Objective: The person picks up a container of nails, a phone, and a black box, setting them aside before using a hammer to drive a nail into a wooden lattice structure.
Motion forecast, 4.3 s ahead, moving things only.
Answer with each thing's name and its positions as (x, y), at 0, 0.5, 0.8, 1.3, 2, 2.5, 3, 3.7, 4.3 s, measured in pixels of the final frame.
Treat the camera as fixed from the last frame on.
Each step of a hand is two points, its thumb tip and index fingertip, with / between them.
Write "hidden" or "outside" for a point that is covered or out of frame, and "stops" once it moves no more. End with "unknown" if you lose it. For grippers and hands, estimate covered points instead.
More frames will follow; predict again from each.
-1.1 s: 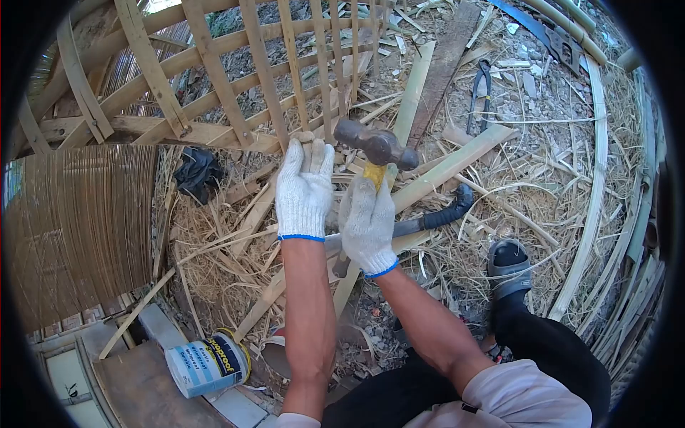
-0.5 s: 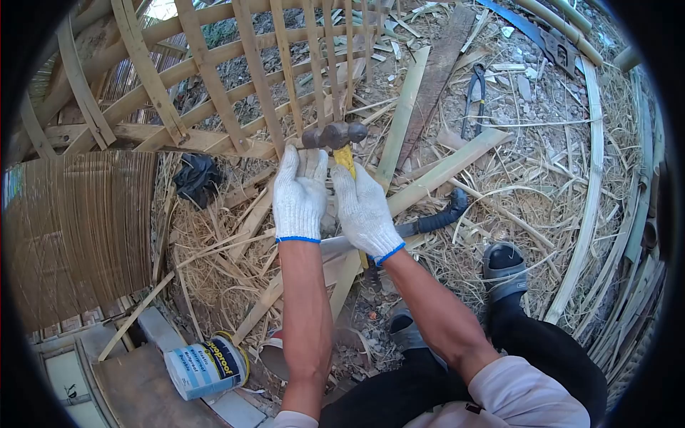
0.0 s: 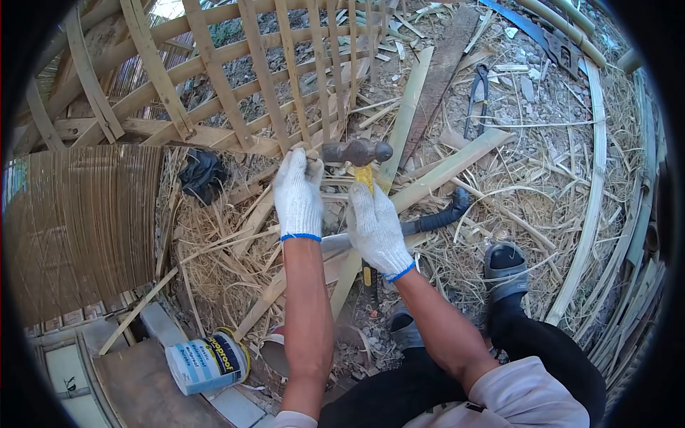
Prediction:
ball-peen hammer with yellow handle: (363, 177) (376, 184) (362, 180) (365, 191) (356, 172) (369, 187) (364, 182) (343, 174) (355, 169)
right hand: (351, 197)/(353, 192) (367, 198)/(363, 208) (350, 200)/(353, 194) (344, 189)/(346, 180) (344, 184)/(345, 184) (353, 205)/(356, 200) (347, 190)/(346, 191) (349, 183)/(341, 192) (348, 178)/(349, 187)

